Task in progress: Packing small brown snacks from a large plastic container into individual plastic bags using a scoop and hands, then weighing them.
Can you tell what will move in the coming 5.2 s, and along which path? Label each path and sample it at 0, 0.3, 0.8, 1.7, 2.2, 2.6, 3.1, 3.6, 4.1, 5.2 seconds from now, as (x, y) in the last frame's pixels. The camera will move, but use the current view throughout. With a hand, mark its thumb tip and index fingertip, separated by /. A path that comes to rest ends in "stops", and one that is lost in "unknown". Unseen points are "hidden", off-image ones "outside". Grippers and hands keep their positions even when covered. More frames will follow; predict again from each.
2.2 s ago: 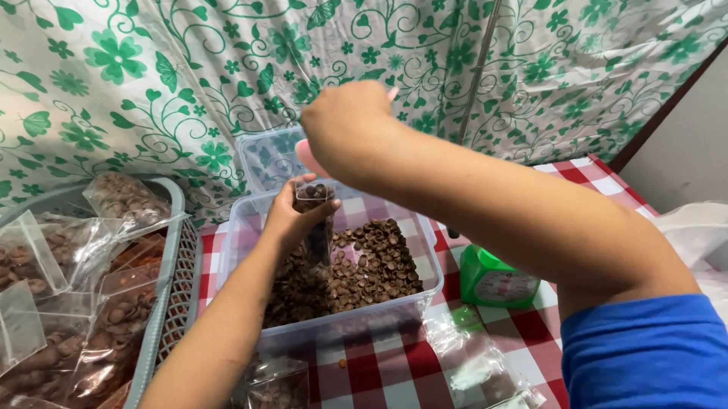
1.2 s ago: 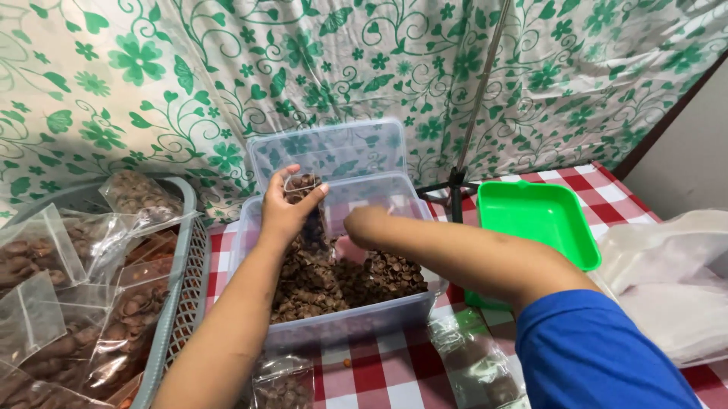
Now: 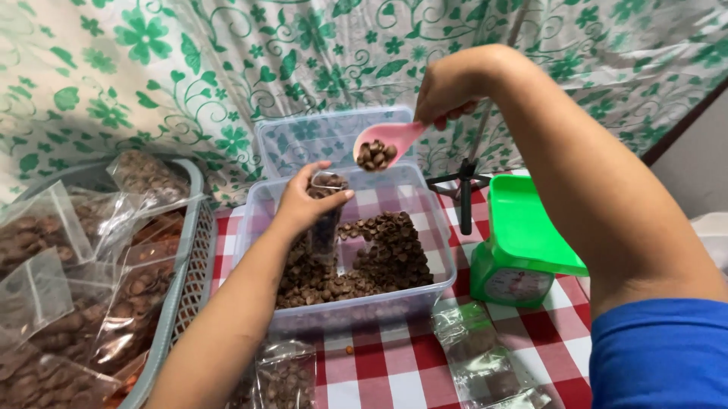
pink plastic scoop: (392, 139) (367, 142) (367, 129) (423, 183) (413, 205) (406, 225) (400, 273) (426, 274) stops
clear plastic bag of brown snacks: (325, 214) (327, 217) (326, 208) (314, 236) (343, 207) (354, 224) (319, 206) (323, 225) (415, 360) (419, 364)
left hand: (349, 195)/(331, 165) (353, 203)/(333, 168) (348, 195)/(329, 166) (358, 254)/(362, 203) (364, 239)/(360, 181) (366, 253)/(364, 195) (331, 190)/(306, 141) (336, 232)/(296, 151) outside/(428, 330) (450, 396)/(430, 350)
right hand: (421, 122)/(434, 133) (394, 122)/(406, 131) (409, 113)/(408, 124) (453, 173)/(461, 183) (446, 193)/(446, 195) (438, 204)/(440, 210) (408, 259)/(406, 253) (389, 245)/(387, 238) (497, 393)/(472, 329) outside/(444, 332)

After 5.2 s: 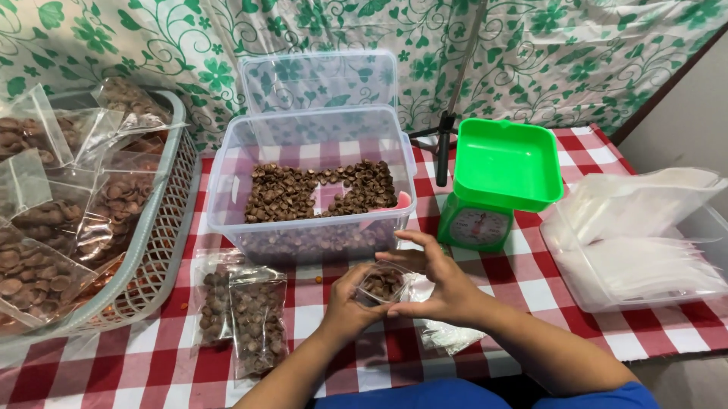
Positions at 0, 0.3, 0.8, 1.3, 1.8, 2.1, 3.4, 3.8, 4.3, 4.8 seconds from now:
clear plastic bag of brown snacks: (380, 286) (387, 286) (394, 275) (385, 290) (517, 183) (533, 111) (515, 134) stops
left hand: (400, 305)/(388, 268) (404, 321)/(384, 268) (400, 322)/(376, 259) (396, 313)/(384, 271) (368, 306)/(378, 272) (369, 299)/(379, 273) (380, 293)/(378, 295) (375, 289)/(384, 286) (372, 290)/(385, 291) (362, 284)/(381, 270)
right hand: (393, 315)/(394, 240) (397, 305)/(393, 242) (404, 290)/(403, 235) (381, 309)/(376, 250) (522, 192)/(564, 134) (522, 98)/(563, 65) (579, 222)/(596, 217) (580, 224)/(595, 219) (578, 223)/(591, 218) (576, 222)/(589, 216)

